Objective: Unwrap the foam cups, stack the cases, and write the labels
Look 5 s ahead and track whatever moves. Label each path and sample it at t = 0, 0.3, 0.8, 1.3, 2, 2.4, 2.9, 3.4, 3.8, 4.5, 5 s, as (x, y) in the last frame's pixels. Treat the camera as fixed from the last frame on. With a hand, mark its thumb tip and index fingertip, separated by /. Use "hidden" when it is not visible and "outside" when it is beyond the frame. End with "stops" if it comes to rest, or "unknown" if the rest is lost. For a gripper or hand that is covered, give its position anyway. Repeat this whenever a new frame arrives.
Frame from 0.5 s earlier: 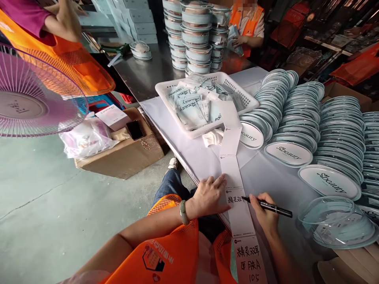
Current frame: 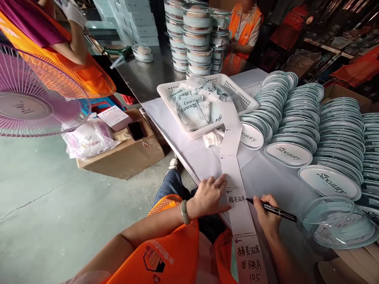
black marker pen: (272, 209) (260, 213) (258, 212) (256, 215) (260, 217) (261, 217) (258, 218) (264, 215) stops
right hand: (255, 195)/(261, 206) (244, 200)/(251, 212) (240, 201)/(248, 213) (240, 203)/(247, 214) (242, 204)/(250, 215) (243, 205)/(250, 216) (242, 206)/(250, 218) (246, 202)/(255, 215) (247, 204)/(255, 215) stops

